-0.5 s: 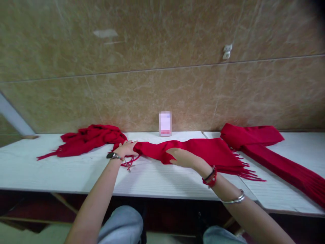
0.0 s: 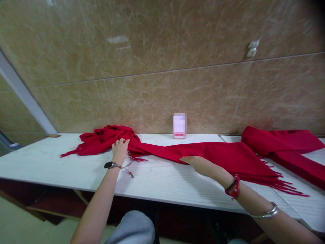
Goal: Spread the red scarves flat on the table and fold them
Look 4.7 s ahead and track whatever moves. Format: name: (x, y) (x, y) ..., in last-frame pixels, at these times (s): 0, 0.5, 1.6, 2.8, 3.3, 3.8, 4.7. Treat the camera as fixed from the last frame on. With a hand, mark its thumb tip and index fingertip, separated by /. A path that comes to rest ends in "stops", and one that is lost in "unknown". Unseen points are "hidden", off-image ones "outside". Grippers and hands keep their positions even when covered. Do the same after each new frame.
red fringed scarf: (186, 151) (186, 151) (182, 153) (180, 157) (178, 159) (177, 162) (184, 159)
left hand: (125, 147)/(129, 139) (137, 146)/(141, 145) (178, 153)/(177, 149) (137, 161)/(139, 154) (139, 156)/(143, 154) (131, 162)/(132, 158) (126, 148)/(124, 153)

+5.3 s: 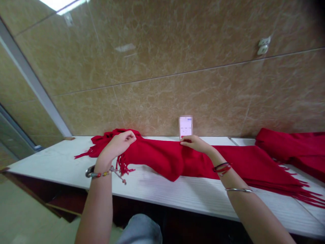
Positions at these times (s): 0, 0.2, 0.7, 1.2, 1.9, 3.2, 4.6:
red fringed scarf: (192, 161) (191, 161) (189, 161) (191, 153) (191, 154) (195, 157) (198, 157)
left hand: (137, 140)/(136, 143) (137, 143)/(135, 146) (135, 133)/(136, 131) (141, 145)/(143, 143) (156, 165)/(158, 164) (177, 166)/(179, 165) (197, 172)/(197, 172)
right hand: (180, 143)/(180, 146) (180, 143)/(181, 146) (178, 139)/(176, 141) (171, 156)/(169, 149) (183, 169)/(178, 168) (207, 171)/(200, 170) (219, 170)/(219, 174)

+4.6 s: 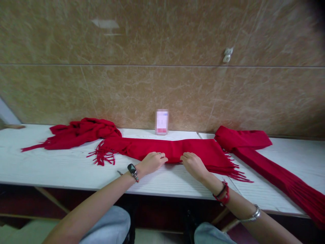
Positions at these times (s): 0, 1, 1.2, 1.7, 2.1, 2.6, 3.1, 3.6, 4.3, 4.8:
left hand: (164, 163)/(165, 162) (152, 160)/(154, 160) (143, 158)/(146, 158) (143, 155)/(143, 155) (137, 153)/(140, 153) (110, 142)/(113, 138) (109, 142)/(112, 137) (107, 149)/(113, 144) (116, 144)/(122, 141) (102, 152)/(104, 154)
right hand: (182, 160)/(182, 163) (171, 161)/(170, 163) (166, 162)/(167, 161) (154, 159)/(156, 160) (148, 156)/(149, 158) stops

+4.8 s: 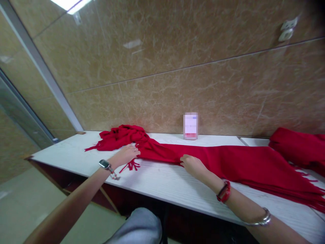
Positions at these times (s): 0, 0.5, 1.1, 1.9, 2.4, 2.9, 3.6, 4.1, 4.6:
left hand: (137, 155)/(138, 156) (129, 159)/(132, 152) (130, 160)/(139, 154) (159, 151)/(166, 148) (144, 161)/(147, 161) unknown
right hand: (181, 163)/(182, 164) (182, 163)/(182, 165) (182, 164)/(182, 166) (181, 165)/(180, 167) (179, 168)/(178, 170) (180, 169)/(178, 171) (179, 170)/(176, 173) (178, 170)/(177, 173) (180, 163)/(177, 163)

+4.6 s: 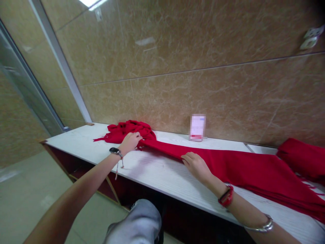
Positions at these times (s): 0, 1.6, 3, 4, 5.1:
red fringed scarf: (201, 155) (200, 159) (199, 158) (199, 162) (199, 162)
left hand: (140, 140)/(143, 141) (139, 151)/(144, 150) (163, 158)/(166, 152) (177, 152)/(178, 147) (201, 154)/(199, 148)
right hand: (184, 161)/(182, 161) (182, 170)/(176, 168) (177, 169)/(174, 159) (218, 157)/(217, 147) (218, 156)/(216, 149)

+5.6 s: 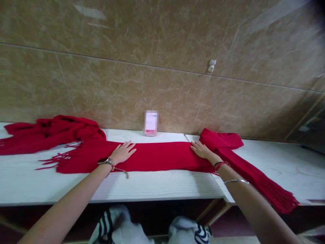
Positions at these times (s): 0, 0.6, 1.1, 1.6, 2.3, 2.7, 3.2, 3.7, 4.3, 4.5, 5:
red fringed scarf: (151, 157) (149, 156) (150, 155) (150, 156) (149, 159) (147, 161) (145, 160) (145, 160) (147, 156) stops
left hand: (135, 150)/(136, 144) (132, 169)/(140, 168) (139, 169)/(143, 169) (139, 170)/(149, 169) (136, 173)/(149, 172) (136, 166)/(143, 165) (133, 163)/(136, 155) (134, 162)/(135, 155) (135, 168)/(138, 166) (138, 167)/(140, 167) (133, 169)/(143, 171)
right hand: (192, 147)/(190, 143) (162, 171)/(156, 167) (164, 167)/(164, 170) (162, 170)/(156, 169) (166, 172)/(155, 175) (164, 174)/(155, 172) (160, 172)/(153, 166) (145, 172)/(143, 161) (153, 167)/(145, 166) (151, 167)/(150, 168) (152, 170)/(147, 174)

